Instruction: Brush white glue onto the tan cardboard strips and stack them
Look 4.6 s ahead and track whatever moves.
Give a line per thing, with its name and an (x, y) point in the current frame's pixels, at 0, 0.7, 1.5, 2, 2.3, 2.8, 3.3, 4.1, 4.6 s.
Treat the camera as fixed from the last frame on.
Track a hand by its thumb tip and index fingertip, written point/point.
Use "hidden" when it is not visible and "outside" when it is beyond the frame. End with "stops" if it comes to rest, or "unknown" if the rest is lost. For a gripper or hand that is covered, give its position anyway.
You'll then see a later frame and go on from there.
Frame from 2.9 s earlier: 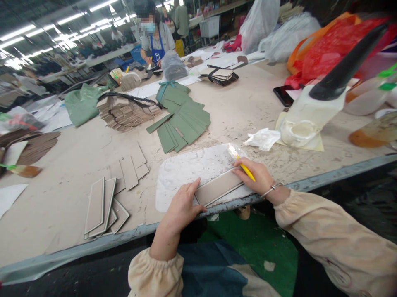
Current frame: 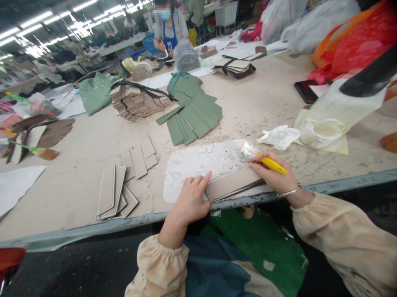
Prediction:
yellow-handled glue brush: (265, 160) (268, 160) (272, 157) (275, 157) (290, 152) (266, 159) (260, 161) (257, 161) (256, 162)
tan cardboard strip: (233, 183) (234, 182) (235, 179) (236, 179) (244, 169) (230, 180) (229, 181) stops
left hand: (208, 200)/(211, 173) (209, 202)/(208, 173) (209, 191)/(210, 195) (203, 193)/(207, 198) (201, 196)/(204, 201) (201, 197)/(203, 203) (200, 195)/(201, 204) (202, 202)/(199, 197) (203, 202)/(199, 197)
right hand: (251, 165)/(256, 161) (253, 164)/(260, 160) (255, 160)/(264, 156) (257, 160)/(267, 155) (271, 153)/(283, 148) (250, 164)/(258, 159) (247, 166)/(251, 161) (244, 167)/(248, 162) (243, 167)/(247, 162)

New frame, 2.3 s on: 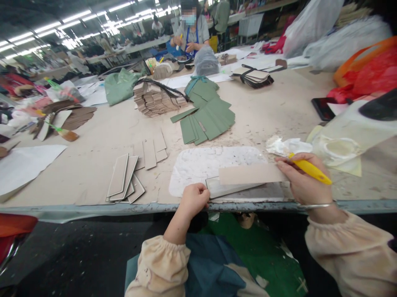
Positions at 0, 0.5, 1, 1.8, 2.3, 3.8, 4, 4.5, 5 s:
yellow-handled glue brush: (300, 163) (275, 168) (268, 169) (265, 169) stops
tan cardboard strip: (251, 174) (236, 183) (235, 184) (233, 184) stops
right hand: (280, 162)/(293, 158) (258, 170)/(267, 166) (254, 172)/(259, 167) (251, 172)/(255, 168) (251, 173)/(255, 169) stops

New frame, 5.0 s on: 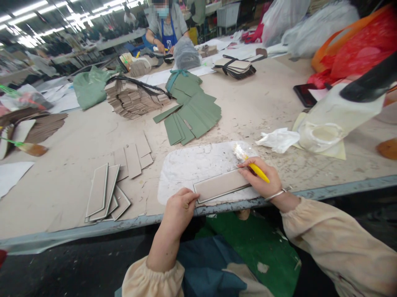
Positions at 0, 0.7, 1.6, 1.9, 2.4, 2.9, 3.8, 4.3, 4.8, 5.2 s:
yellow-handled glue brush: (252, 165) (250, 164) (248, 166) (250, 165) (223, 195) (243, 181) (254, 178) (256, 170) (258, 172) (287, 140)
tan cardboard strip: (222, 185) (221, 185) (221, 185) (220, 185) (222, 183) (219, 185) (223, 182) (222, 185) (223, 187) (217, 197)
green-edged pale backing strip: (222, 186) (221, 186) (220, 187) (220, 187) (223, 184) (220, 186) (223, 184) (222, 187) (222, 188) (217, 197)
left hand: (195, 198)/(201, 198) (197, 198)/(202, 200) (197, 199)/(203, 199) (198, 199)/(202, 197) (198, 198)/(202, 197) (198, 199)/(203, 198) (219, 209)/(211, 187) (206, 193)/(202, 180) (206, 191)/(201, 183) (201, 195)/(203, 190)
right hand: (242, 171)/(244, 167) (243, 171)/(242, 168) (242, 172)/(240, 170) (244, 171)/(243, 165) (220, 215)/(219, 200) (235, 202)/(237, 186) (244, 193)/(246, 184) (247, 179)/(251, 174) (252, 175)/(255, 174) (278, 152)/(278, 145)

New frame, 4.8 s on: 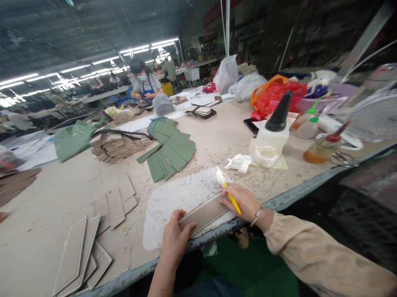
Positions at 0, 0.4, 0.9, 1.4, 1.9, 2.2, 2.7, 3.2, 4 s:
yellow-handled glue brush: (229, 193) (245, 162) (220, 195) (210, 215) (223, 218) (238, 212) (212, 217) (237, 180) hidden
tan cardboard strip: (204, 214) (202, 225) (202, 221) stops
green-edged pale backing strip: (204, 215) (202, 226) (202, 222) stops
crumpled white tissue: (239, 163) (236, 163) (206, 192) (203, 201) (210, 204) (223, 203) (202, 200) (225, 180) (244, 182)
left hand: (191, 221)/(186, 214) (186, 227)/(189, 221) (211, 238)/(213, 227) (212, 238)/(213, 227) (210, 238)/(213, 234) (211, 238)/(213, 230) (212, 237)/(213, 229) (207, 232)/(211, 228) (198, 228)/(186, 223)
right hand: (225, 197)/(226, 195) (242, 173)/(240, 167) (218, 199)/(216, 200) (209, 223)/(211, 222) (221, 224)/(225, 226) (239, 215)/(238, 219) (209, 223)/(211, 223) (234, 187)/(231, 183) unknown

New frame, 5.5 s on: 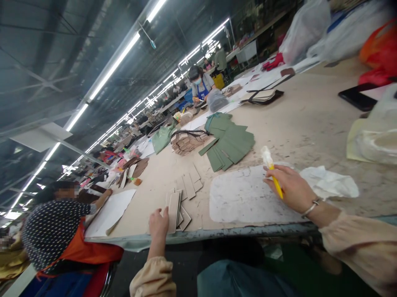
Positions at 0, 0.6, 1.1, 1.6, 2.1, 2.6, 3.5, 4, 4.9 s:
yellow-handled glue brush: (273, 174) (283, 176) (290, 180) (329, 159) (314, 175) (290, 195) (299, 191) (314, 186) (318, 186)
green-edged pale backing strip: hidden hidden (216, 156) (216, 166) (275, 204) (274, 206) (276, 203) stops
left hand: (168, 207)/(166, 210) (206, 179)/(200, 179) (222, 164)/(218, 168) (204, 176)/(206, 180) (247, 204)/(245, 208) (256, 221)/(247, 198) stops
right hand: (265, 181)/(266, 177) (276, 182)/(275, 179) (285, 186)/(281, 184) (328, 157)/(311, 157) (312, 167)/(308, 171) (278, 192)/(281, 195) (290, 193)/(296, 195) (299, 188)/(307, 190) (302, 187)/(311, 190)

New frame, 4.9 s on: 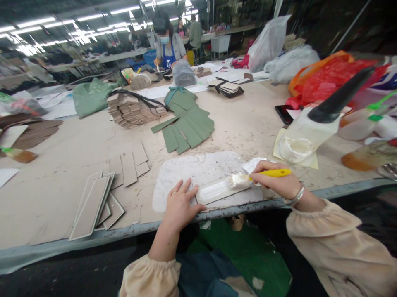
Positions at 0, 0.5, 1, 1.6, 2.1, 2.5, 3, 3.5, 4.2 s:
yellow-handled glue brush: (261, 176) (269, 174) (264, 192) (252, 204) (247, 198) (248, 198) (240, 211) (237, 197) (229, 202)
right hand: (249, 176)/(254, 179) (258, 176)/(264, 179) (257, 190)/(258, 192) (245, 200)/(249, 206) (243, 196)/(246, 201) (243, 198)/(246, 203) (237, 206)/(239, 212) (229, 197)/(230, 197) (223, 200)/(225, 203)

